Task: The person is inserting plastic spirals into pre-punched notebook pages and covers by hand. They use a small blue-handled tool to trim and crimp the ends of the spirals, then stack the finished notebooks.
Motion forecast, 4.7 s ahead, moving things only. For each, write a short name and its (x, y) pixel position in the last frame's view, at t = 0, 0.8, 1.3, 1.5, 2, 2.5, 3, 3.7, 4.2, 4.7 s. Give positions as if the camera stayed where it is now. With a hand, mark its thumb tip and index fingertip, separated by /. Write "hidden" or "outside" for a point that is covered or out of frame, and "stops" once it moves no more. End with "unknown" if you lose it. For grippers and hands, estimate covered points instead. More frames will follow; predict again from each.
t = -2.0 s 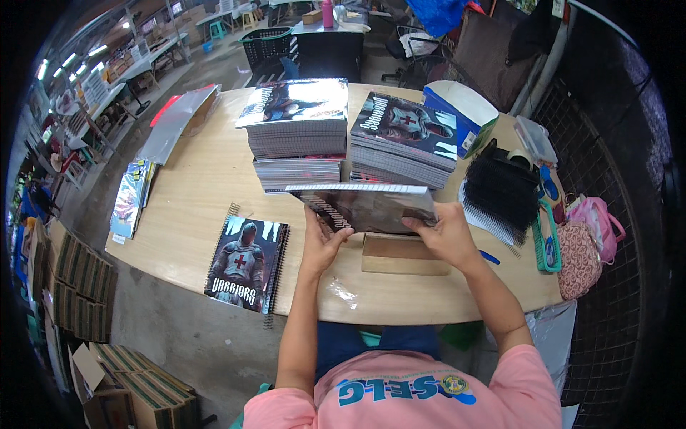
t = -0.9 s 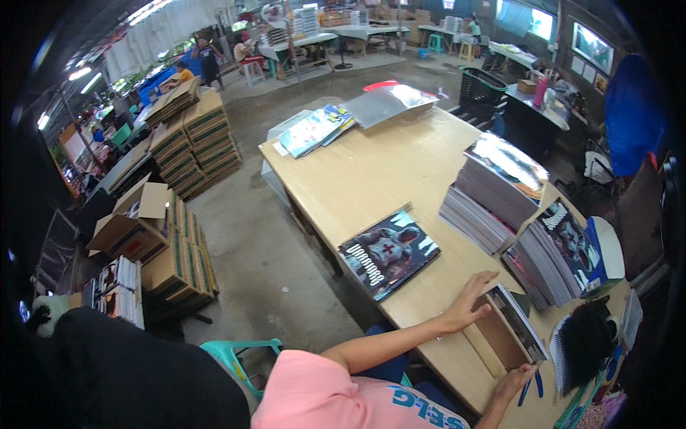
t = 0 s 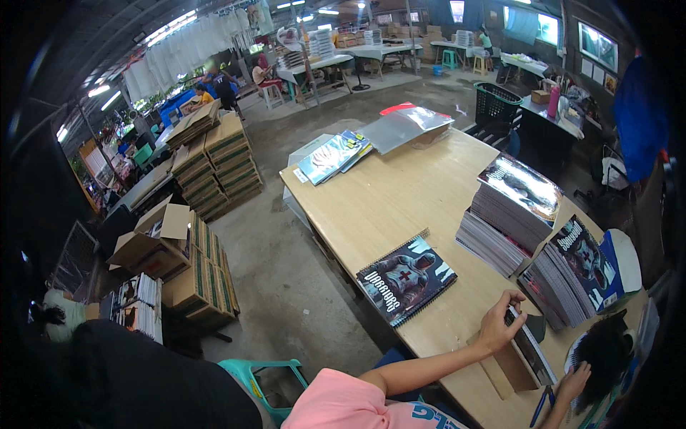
Warriors notebook with knight cover: (531, 349) (529, 348) (529, 348) (529, 348) (520, 341) (517, 343) (518, 347) (519, 340) (518, 342) (522, 345)
black plastic spiral: hidden hidden hidden hidden (566, 381) (553, 388) (543, 402) (556, 388) (546, 397) (543, 418)
left hand: (522, 313)/(519, 296) (256, 169)/(328, 183) (535, 360)/(559, 327) (545, 368)/(575, 339) (543, 374)/(557, 360) (540, 375)/(546, 371) (535, 391)/(545, 382) (543, 392)/(554, 385) stops
right hand: (576, 366)/(584, 363) (583, 367)/(587, 357) (595, 366)/(600, 352) (581, 374)/(585, 358) (561, 377)/(563, 368) (542, 387)/(549, 376) (556, 371)/(552, 367) (550, 378)/(558, 353) (541, 397)/(548, 385) (546, 399)/(550, 392)

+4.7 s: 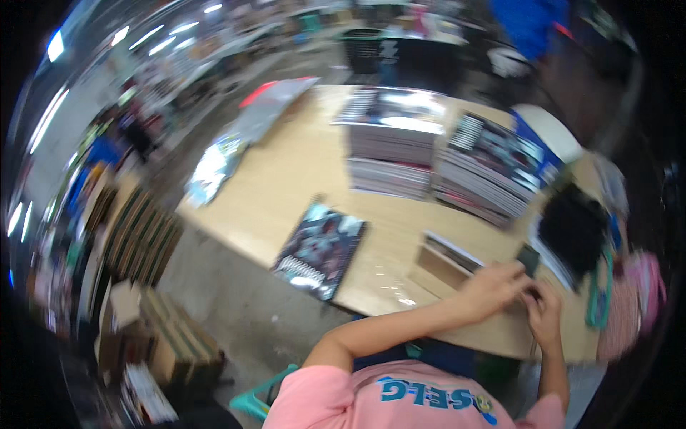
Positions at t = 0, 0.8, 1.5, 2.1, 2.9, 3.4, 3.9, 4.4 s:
Warriors notebook with knight cover: (463, 257) (461, 260) (466, 261) (472, 264) (482, 276) stops
blue-handled pliers: (530, 293) (530, 293) (530, 293) (530, 293) (530, 293) (530, 293) (530, 293) (585, 274)
dark green rubber pad: (527, 258) (523, 261) (519, 271) (515, 264) (501, 244) (477, 247) (484, 237) (484, 237)
black plastic spiral: (533, 316) (523, 299) (521, 290) (511, 283) (509, 287) (491, 277) (496, 274) (497, 271)
left hand: (512, 295)/(523, 282) (505, 292)/(508, 279) (490, 276)/(488, 266) (462, 258)/(440, 233) (472, 269)/(449, 246) (438, 246)/(432, 236) (456, 257)/(456, 239) (455, 254)/(459, 243)
right hand: (524, 297)/(525, 287) (511, 267)/(514, 245) (526, 274)/(515, 261) (502, 266)/(492, 256) (496, 249)/(492, 245) (471, 245)/(476, 249) (504, 263)/(510, 239) (576, 276)/(585, 264)

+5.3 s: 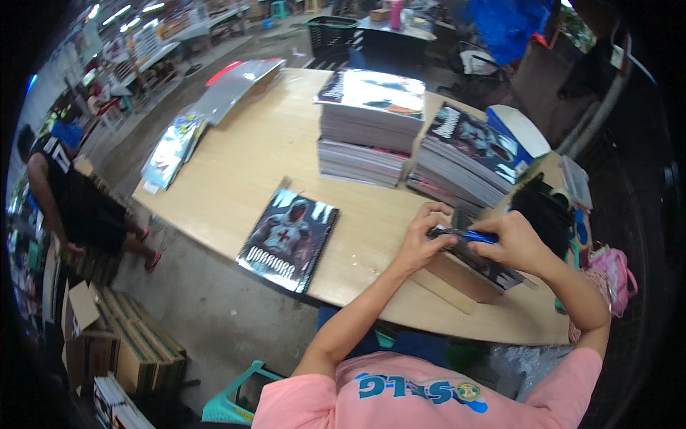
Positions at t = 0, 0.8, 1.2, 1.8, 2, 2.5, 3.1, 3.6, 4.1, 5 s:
Warriors notebook with knight cover: (480, 261) (327, 222) (290, 240) (282, 235) stops
stack of unbound notebooks with dark covers: (463, 169) (463, 169) (463, 169) (463, 169) (463, 169) (442, 163) (466, 174) stops
tall stack of notebooks with fiery cover: (368, 125) (368, 125) (368, 125) (368, 125) (368, 125) (368, 125) (368, 125) (368, 125) (352, 125) (335, 112)
blue-handled pliers: (468, 235) (515, 275) (511, 276) (531, 278) stops
brown cardboard stand: (456, 281) (456, 281) (456, 281) (451, 274) (449, 273) (449, 273) (449, 273) (449, 273) (449, 273) (448, 265)
black plastic spiral: (488, 257) (371, 224) (319, 251) stops
left hand: (453, 244)/(448, 231) (358, 134)/(351, 131) (330, 202)/(327, 199) (444, 124)/(432, 102) (453, 133)/(442, 118) (402, 202)/(399, 176) (437, 147)/(431, 130) (371, 112)/(341, 96) (330, 175)/(316, 153) (417, 134)/(398, 113)
right hand: (474, 249)/(473, 227) (512, 279)/(521, 266) (506, 282)/(514, 269) (477, 295)/(489, 268) (527, 244)/(528, 223) (505, 173)/(470, 171) (485, 279)/(490, 257) (475, 242)/(459, 207) (368, 189)/(387, 173) (441, 281)/(442, 237)

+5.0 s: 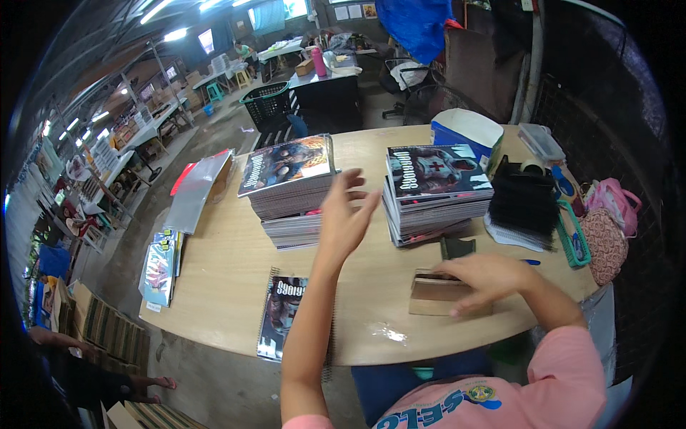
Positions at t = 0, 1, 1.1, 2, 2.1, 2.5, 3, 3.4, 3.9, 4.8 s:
Warriors notebook with knight cover: (437, 171) (376, 254) (393, 262) (456, 277) (441, 280) (437, 282) (439, 280) (438, 281) (443, 283) (446, 283)
dark green rubber pad: (458, 249) (458, 249) (458, 249) (458, 249) (458, 249) (458, 249) (458, 249) (458, 249) (445, 248) (488, 248)
brown cardboard stand: (447, 293) (472, 294) stops
black plastic spiral: hidden hidden hidden hidden (521, 239) (519, 270) (522, 273) (524, 278) (517, 296) (495, 278)
left hand: (370, 190)/(347, 175) (349, 267)/(328, 245) (366, 277)/(349, 255) (473, 286)/(468, 261) (481, 284)/(484, 265) (486, 283)/(485, 275) (486, 280)/(486, 272) (487, 281)/(486, 273) (501, 290)/(498, 278) (472, 284)/(456, 268)
right hand: (446, 310)/(431, 270) (417, 261)/(418, 244) (427, 265)/(430, 249) (509, 236)/(510, 228) (508, 245)/(506, 236) (505, 273)/(502, 269) (501, 284)/(502, 273) (495, 283)/(496, 270) (439, 264)/(457, 239) (502, 262)/(483, 259)

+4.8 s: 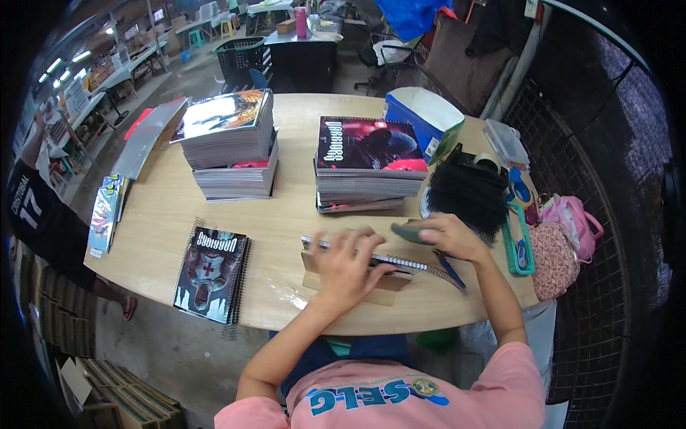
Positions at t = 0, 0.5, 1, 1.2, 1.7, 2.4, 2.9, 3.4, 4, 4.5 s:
Warriors notebook with knight cover: (359, 258) (391, 260) (390, 262) (390, 262) (389, 258) (390, 260) (390, 259) (396, 256) (396, 258) (391, 254)
blue-handled pliers: (450, 270) (450, 270) (450, 270) (450, 270) (450, 270) (452, 264) (452, 262) (428, 218) (370, 198) (391, 215)
dark green rubber pad: (412, 232) (428, 248) (381, 244) (382, 242) (365, 233) (356, 229) (362, 232) stops
black plastic spiral: (418, 266) (438, 271) (418, 263) (416, 263) (404, 256) (402, 256) (397, 256) (407, 254) (408, 256) (398, 249)
left hand: (390, 266)/(372, 245) (384, 261)/(353, 244) (380, 259)/(352, 241) (372, 253)/(348, 236) (343, 245)/(334, 232) (343, 247)/(324, 219) (348, 246)/(346, 236) (354, 242)/(353, 224) (357, 241)/(348, 210) (360, 240)/(347, 211)
right hand: (427, 250)/(410, 243) (423, 249)/(409, 236) (400, 239)/(393, 234) (398, 239)/(394, 229) (381, 237)/(376, 227) (366, 231)/(365, 226) (451, 275)/(463, 260) (424, 228)/(422, 197) (369, 228)/(354, 216) (408, 227)/(403, 200)

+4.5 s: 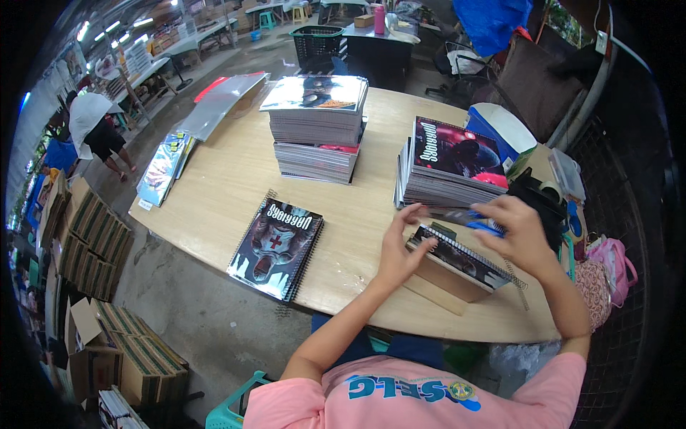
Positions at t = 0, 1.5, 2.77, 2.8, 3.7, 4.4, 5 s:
Warriors notebook with knight cover: (461, 260) (274, 246) stops
Warriors notebook with red cover: (458, 152) (450, 148) (441, 253) (446, 256) (439, 251) (441, 252) (446, 253)
blue-handled pliers: (475, 222) (508, 290) stops
brown cardboard stand: (443, 282) (438, 271) (432, 272) stops
black plastic spiral: (472, 255) (306, 260) stops
left hand: (437, 240)/(432, 210) (419, 141)/(400, 139) (400, 249)/(394, 220) (407, 253)/(398, 221) (492, 295)/(510, 275) (483, 278)/(491, 263) (482, 269)/(489, 260)
right hand: (487, 236)/(486, 210) (465, 285)/(481, 266) (467, 270)/(472, 258) (470, 272)/(477, 258) (519, 244)/(526, 237) (539, 229)/(540, 219) (511, 271)/(508, 259)

